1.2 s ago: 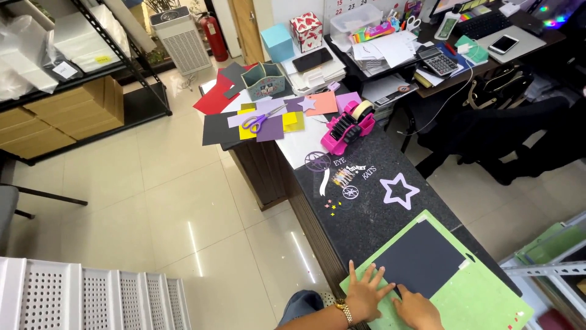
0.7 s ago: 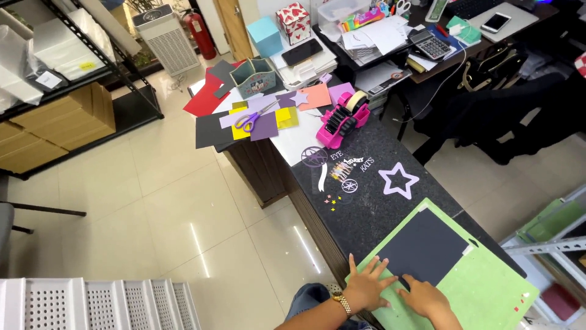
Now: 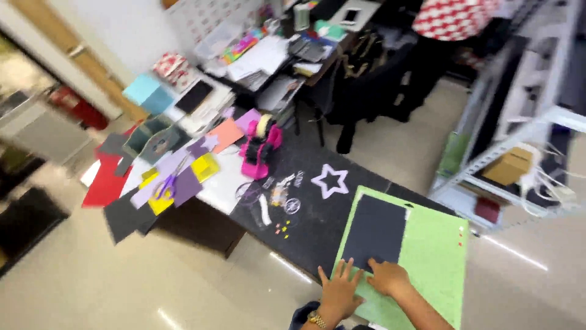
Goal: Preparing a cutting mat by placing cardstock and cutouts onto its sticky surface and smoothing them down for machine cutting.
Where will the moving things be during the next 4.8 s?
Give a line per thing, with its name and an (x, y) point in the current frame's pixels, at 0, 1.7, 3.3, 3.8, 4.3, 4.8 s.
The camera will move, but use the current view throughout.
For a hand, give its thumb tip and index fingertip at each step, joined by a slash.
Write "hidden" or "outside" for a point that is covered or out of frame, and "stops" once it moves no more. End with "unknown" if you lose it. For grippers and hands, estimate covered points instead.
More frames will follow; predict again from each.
right hand: (366, 276)/(371, 262) (359, 290)/(367, 274) (349, 279)/(356, 264) (357, 283)/(367, 274) (378, 287)/(382, 292) (384, 263)/(391, 261)

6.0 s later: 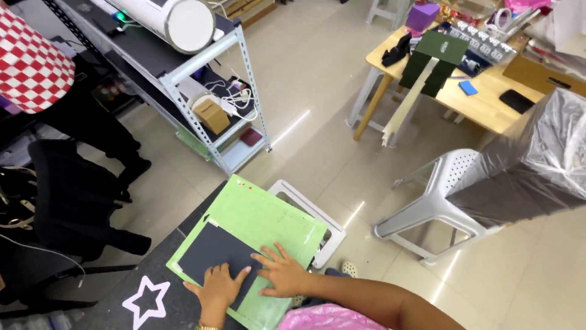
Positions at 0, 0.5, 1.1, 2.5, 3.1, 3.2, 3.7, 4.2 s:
green cutting mat with black cardstock: (247, 252) (247, 252) (247, 252) (247, 252) (247, 252) (247, 252) (264, 254) (283, 283)
left hand: (250, 263)/(225, 266) (262, 298)/(233, 267) (264, 311)/(241, 297) (234, 231)/(211, 223) (239, 228)/(218, 217) (228, 224)/(204, 216) (248, 246)/(227, 232) (268, 276)/(247, 262)
right hand: (259, 296)/(257, 272) (265, 286)/(263, 275) (260, 276)/(264, 262) (293, 295)/(276, 275) (289, 293)/(270, 273) (283, 291)/(271, 277) (325, 239)/(329, 239) (344, 280)/(337, 263)

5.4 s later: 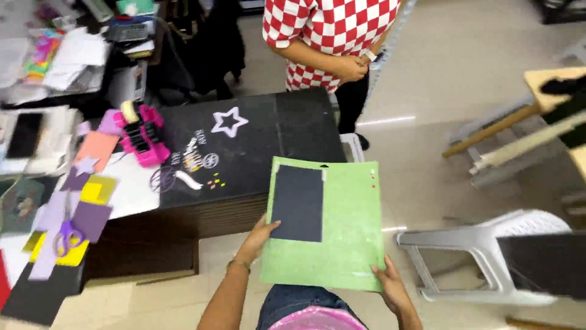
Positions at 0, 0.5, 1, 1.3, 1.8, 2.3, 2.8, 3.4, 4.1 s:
green cutting mat with black cardstock: (324, 223) (327, 202) (330, 177) (341, 182) (419, 199) (452, 158) (439, 96) (421, 70) (386, 60)
left hand: (280, 222)/(271, 213) (281, 192)/(275, 181) (284, 158)/(277, 161) (278, 146)/(281, 143) (335, 143)/(309, 136) (334, 138)/(309, 132) (325, 131)/(306, 133) (325, 122)/(307, 126) (323, 124)/(304, 127)
right hand: (372, 267)/(375, 248) (375, 246)/(377, 235) (370, 226)/(374, 213) (385, 229)/(385, 218) (470, 249)/(469, 238) (497, 203)/(497, 194) (494, 109)/(488, 104) (476, 73)/(466, 68) (439, 58)/(430, 54)

